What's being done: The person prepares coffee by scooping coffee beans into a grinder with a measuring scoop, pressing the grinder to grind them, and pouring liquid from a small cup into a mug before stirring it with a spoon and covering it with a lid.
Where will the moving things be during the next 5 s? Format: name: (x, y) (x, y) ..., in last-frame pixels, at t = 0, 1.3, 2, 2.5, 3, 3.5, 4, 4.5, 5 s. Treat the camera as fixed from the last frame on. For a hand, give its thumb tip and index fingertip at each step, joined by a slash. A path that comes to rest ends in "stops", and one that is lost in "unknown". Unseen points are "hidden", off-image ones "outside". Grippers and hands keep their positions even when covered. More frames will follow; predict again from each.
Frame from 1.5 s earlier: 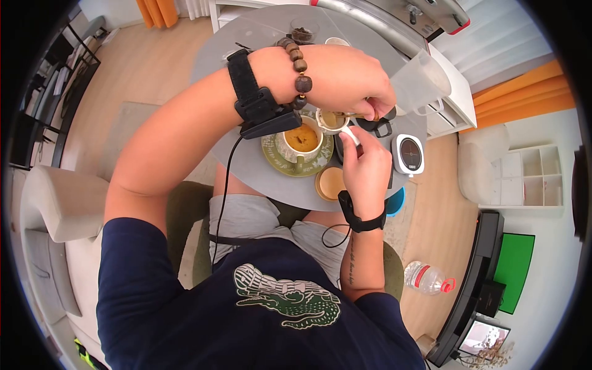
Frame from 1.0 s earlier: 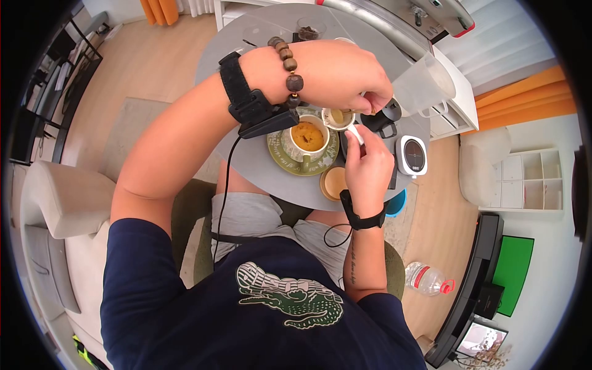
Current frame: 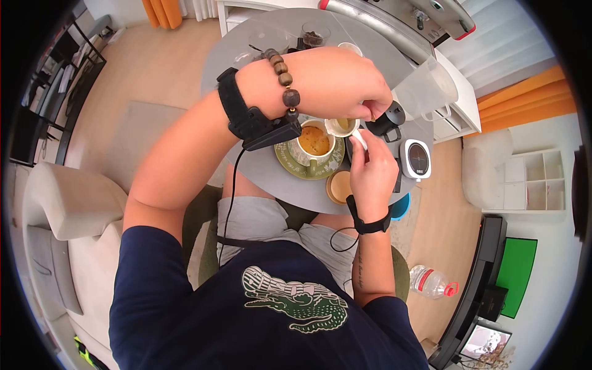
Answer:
left hand: (364, 112)/(363, 109) (362, 113)/(358, 108) (360, 112)/(357, 106) (357, 109)/(353, 105) (354, 110)/(350, 105) unknown

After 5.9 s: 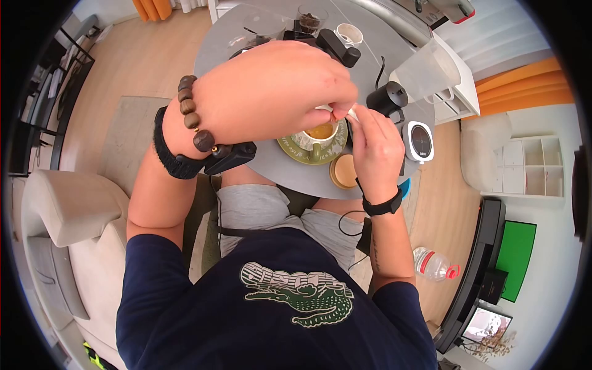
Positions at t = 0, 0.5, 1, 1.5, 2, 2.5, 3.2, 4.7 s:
small white cup with straight handle: (329, 108) (340, 97) (339, 99) (341, 96) (333, 116) (338, 119) (355, 116) (343, 80)
gold spoon: hidden (321, 134) (324, 135) (331, 129) (347, 116) (354, 115) (385, 107) (358, 67)
left hand: (324, 113)/(330, 107) (308, 128)/(317, 122) (302, 136)/(313, 132) (297, 139)/(313, 134) (333, 106)/(342, 102) (377, 88)/(377, 84) (400, 93)/(399, 84) (320, 185)/(338, 171)
right hand: (352, 119)/(358, 106) (351, 124)/(357, 109) (354, 126)/(357, 111) (356, 126)/(361, 110) (347, 128)/(352, 117) (353, 134)/(356, 125) (367, 133)/(368, 127) (354, 91)/(353, 93)

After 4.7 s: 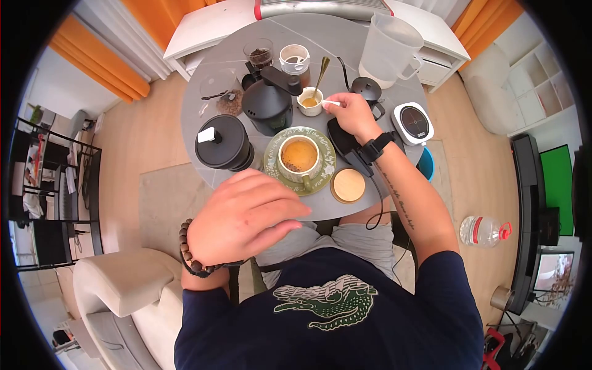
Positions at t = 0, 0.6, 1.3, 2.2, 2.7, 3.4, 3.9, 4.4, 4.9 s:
round wooden lid: (348, 185) (348, 185) (345, 187) (349, 167) (336, 165) (323, 173) (303, 141) (314, 138) (294, 154)
left hand: (294, 226)/(302, 211) (295, 228)/(303, 212) (283, 208)/(289, 187) (281, 204)/(287, 186) (280, 203)/(285, 184) (299, 188)/(311, 167) (291, 164)/(285, 154) (255, 165)/(243, 140) (237, 166)/(225, 147)
right hand: (325, 105)/(326, 107) (326, 114)/(334, 113) (349, 208)/(355, 172) (346, 189)/(357, 143) (341, 186)/(337, 143) (334, 197)/(323, 146) (295, 170)/(315, 114) (309, 163)/(313, 108) (295, 171)/(288, 135)

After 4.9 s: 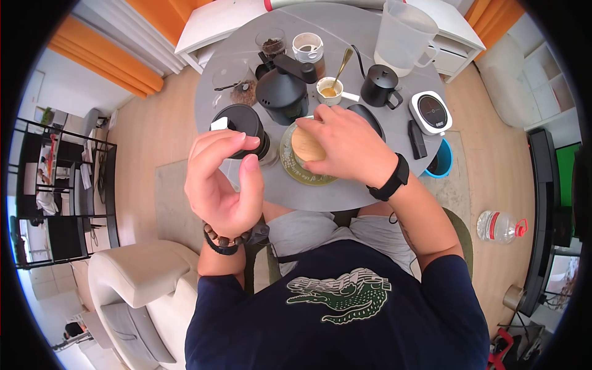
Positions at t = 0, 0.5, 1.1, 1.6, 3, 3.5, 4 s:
gold spoon: (339, 73) (339, 73) (339, 73) (339, 73) (338, 76) (341, 88) (343, 89)
left hand: (251, 155)/(238, 136) (254, 157)/(237, 134) (265, 168)/(261, 149) (283, 200)/(289, 187) unknown
right hand: (311, 161)/(304, 124) (315, 162)/(307, 125) (316, 170)/(313, 126) (316, 171)/(315, 127) (344, 64)/(342, 58) (354, 82)/(350, 76) (357, 99)/(355, 86)

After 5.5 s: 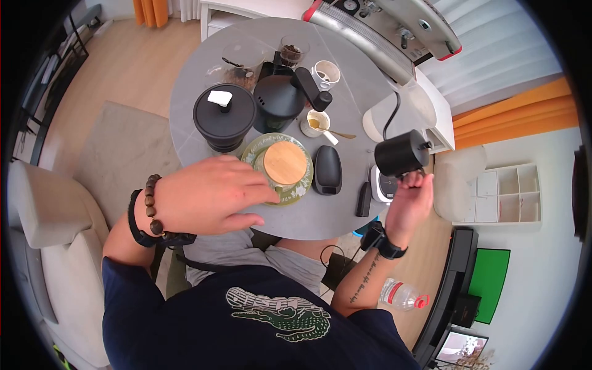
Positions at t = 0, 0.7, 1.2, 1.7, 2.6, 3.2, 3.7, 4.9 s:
black gooseneck kettle: (401, 154) (362, 170) (360, 164) (368, 166) (374, 166) (376, 165) (377, 164) (382, 164)
right hand: (431, 175)/(416, 184) (398, 173)/(387, 194) (393, 162)/(383, 186) (403, 166)/(391, 189) (409, 168)/(395, 188) (411, 166)/(399, 191) (411, 166)/(400, 189) (418, 166)/(404, 188)

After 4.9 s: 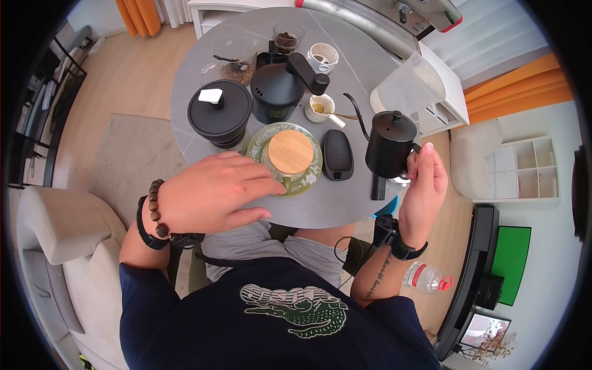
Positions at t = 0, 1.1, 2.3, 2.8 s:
right hand: (429, 144)/(416, 168) (437, 142)/(424, 169) (444, 142)/(429, 166) (435, 157)/(423, 177)

